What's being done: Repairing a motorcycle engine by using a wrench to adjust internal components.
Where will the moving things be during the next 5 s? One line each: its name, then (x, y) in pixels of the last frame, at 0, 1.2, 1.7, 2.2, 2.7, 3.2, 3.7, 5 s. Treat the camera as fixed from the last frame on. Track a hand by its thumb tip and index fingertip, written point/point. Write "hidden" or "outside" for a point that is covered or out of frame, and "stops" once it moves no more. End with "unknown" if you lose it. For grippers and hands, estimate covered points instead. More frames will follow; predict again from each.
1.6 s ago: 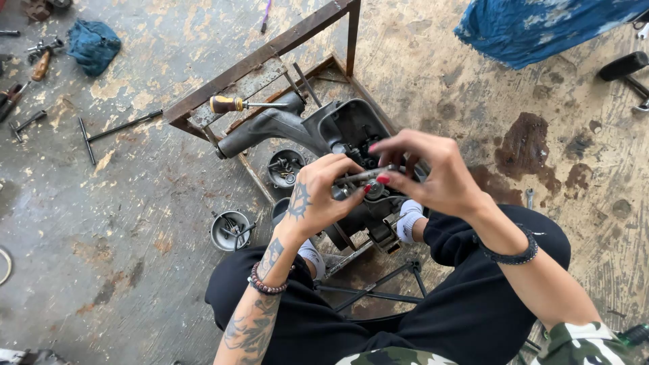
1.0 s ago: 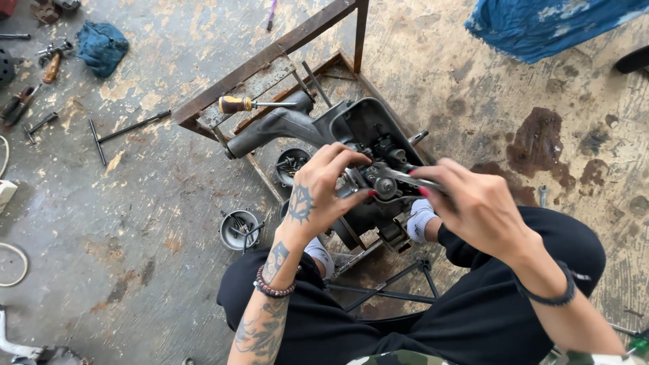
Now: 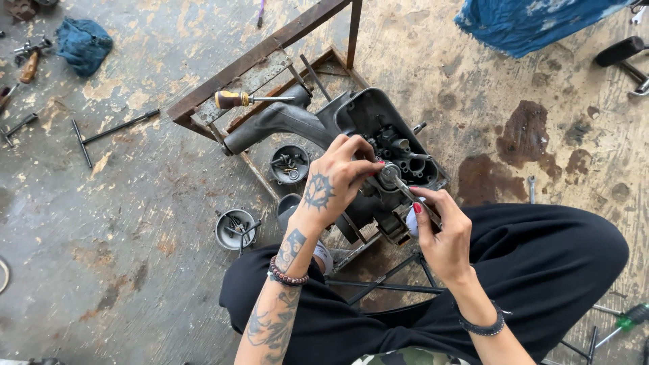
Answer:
silver combination wrench: (416, 201) (374, 202) (341, 182) (332, 163) (360, 144) (370, 125) (311, 92) (330, 87)
left hand: (374, 168)/(379, 169) (376, 178)/(372, 177) (322, 191)/(323, 187) (322, 156)/(321, 153) (343, 129)/(331, 119) (379, 147)/(373, 142) (322, 106)/(322, 112) (340, 105)/(341, 111)
right hand: (416, 201)/(410, 188) (362, 198)/(363, 199) (350, 178)/(346, 182) (341, 164)/(334, 136) (348, 131)/(341, 111) (369, 119)/(371, 87) (381, 172)/(388, 171) (371, 165)/(391, 166)

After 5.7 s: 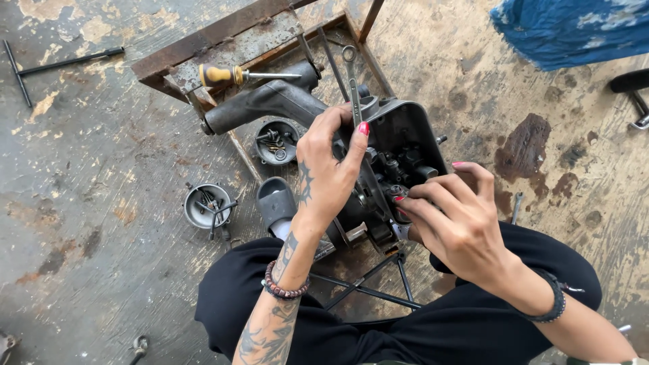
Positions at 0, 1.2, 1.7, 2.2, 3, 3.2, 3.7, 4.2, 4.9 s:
right hand: (403, 209)/(404, 204) (380, 197)/(411, 205) (388, 192)/(414, 214) (396, 199)/(405, 201) (396, 201)/(405, 202) (391, 195)/(405, 197) (397, 201)/(402, 199) (396, 200)/(406, 196) (417, 183)/(426, 169)

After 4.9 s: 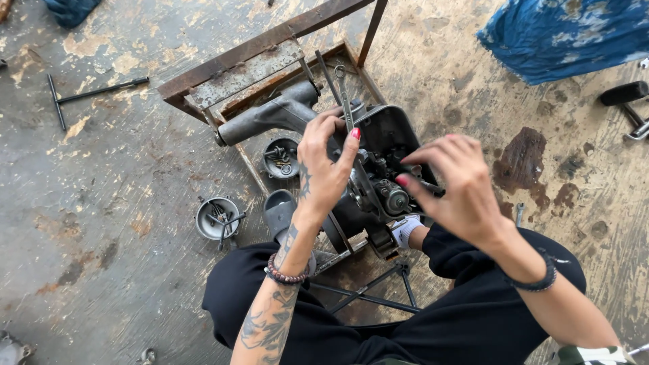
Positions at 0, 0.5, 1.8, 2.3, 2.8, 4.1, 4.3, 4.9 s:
silver combination wrench: (347, 108) (375, 140) (378, 143) (376, 144) (398, 146) (382, 143) (381, 144) (391, 148)
left hand: (355, 130)/(346, 131) (389, 164)/(380, 165) (389, 167)/(382, 165) (388, 169)/(381, 167) (395, 173)/(391, 165) (389, 166)/(383, 160) (388, 168)/(383, 163) (391, 176)/(386, 165)
right hand: (401, 177)/(407, 164) (402, 155)/(401, 133) (371, 145)/(368, 97) (371, 146)/(363, 100) (392, 148)/(394, 109) (379, 131)/(367, 89) (378, 133)/(367, 97) (386, 141)/(376, 108)

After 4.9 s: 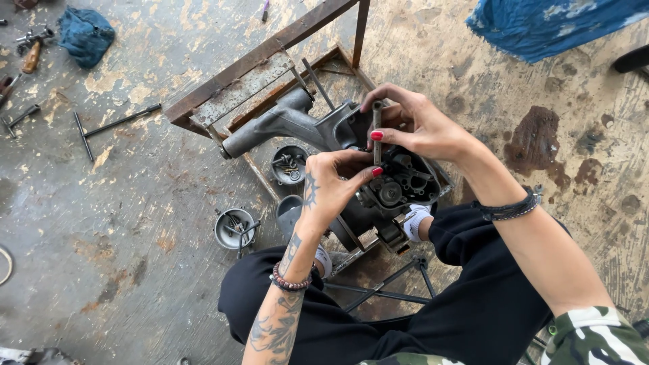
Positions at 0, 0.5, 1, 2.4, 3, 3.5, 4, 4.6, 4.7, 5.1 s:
silver combination wrench: (377, 141) (410, 162) (391, 139) (412, 154) (381, 140) (391, 143) (413, 160) (371, 142) (374, 144) (388, 126)
left hand: (381, 167)/(376, 157) (383, 178)/(381, 162) (379, 176)/(377, 162) (378, 173)/(378, 163) (372, 181)/(371, 168) (374, 181)/(373, 169) (376, 176)/(377, 167) (369, 182)/(368, 169) (370, 181)/(370, 169) (381, 189)/(376, 174)
right hand: (371, 134)/(359, 104) (418, 166)/(412, 152) (388, 127)/(383, 96) (411, 145)/(414, 135) (375, 123)/(371, 105) (386, 130)/(388, 118) (413, 156)/(416, 150) (363, 120)/(361, 119) (369, 126)/(368, 121) (390, 100)/(391, 100)

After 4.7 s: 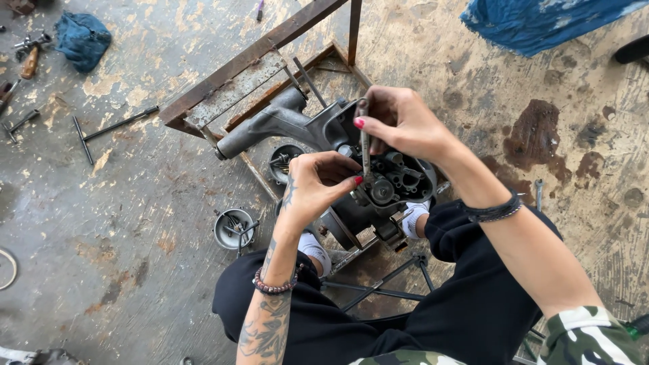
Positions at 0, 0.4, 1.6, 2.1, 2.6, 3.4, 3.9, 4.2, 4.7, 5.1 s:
silver combination wrench: (365, 142) (379, 124) (367, 140) (382, 140) (385, 132) (351, 148) stops
left hand: (362, 179)/(362, 168) (372, 188)/(367, 172) (360, 179)/(359, 176) (362, 177)/(361, 175) (362, 174)/(361, 173) (359, 188)/(357, 184) stops
right hand: (359, 124)/(359, 119) (380, 98)/(381, 98) (361, 116)/(360, 113) (382, 122)/(381, 119) (388, 108)/(376, 106) (336, 123)/(320, 102) (334, 125)/(316, 98) (331, 144)/(311, 108) (331, 137)/(310, 105) (336, 131)/(317, 109)

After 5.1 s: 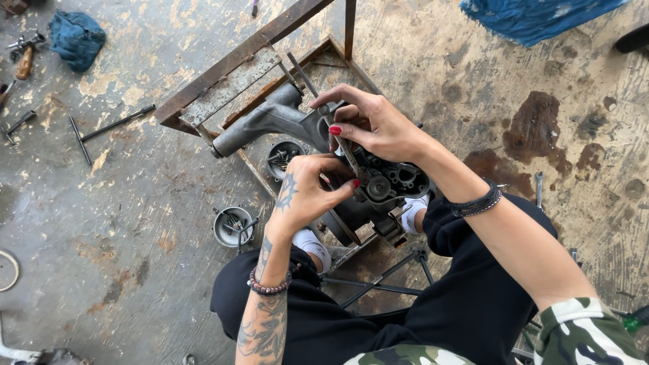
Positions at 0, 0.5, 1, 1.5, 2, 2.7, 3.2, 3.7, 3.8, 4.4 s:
silver combination wrench: (343, 145) (342, 142) (346, 139) (349, 139) (353, 136) (385, 138) (410, 169) (413, 183) (421, 182) (408, 197)
left hand: (357, 184)/(351, 180) (356, 181)/(352, 179) (354, 179)/(351, 176) (355, 179)/(352, 176) (350, 179)/(350, 177) (357, 173)/(358, 171) (369, 173)/(366, 172) (355, 163)/(354, 161) (337, 155)/(337, 155) (322, 153)/(314, 125)
right hand: (331, 126)/(311, 103) (331, 123)/(311, 97) (335, 119)/(320, 94) (337, 118)/(324, 91) (341, 118)/(336, 94) (390, 125)/(397, 104) (418, 172)/(414, 158) (429, 193)/(409, 172) (430, 194)/(421, 173) (412, 197)/(405, 188)

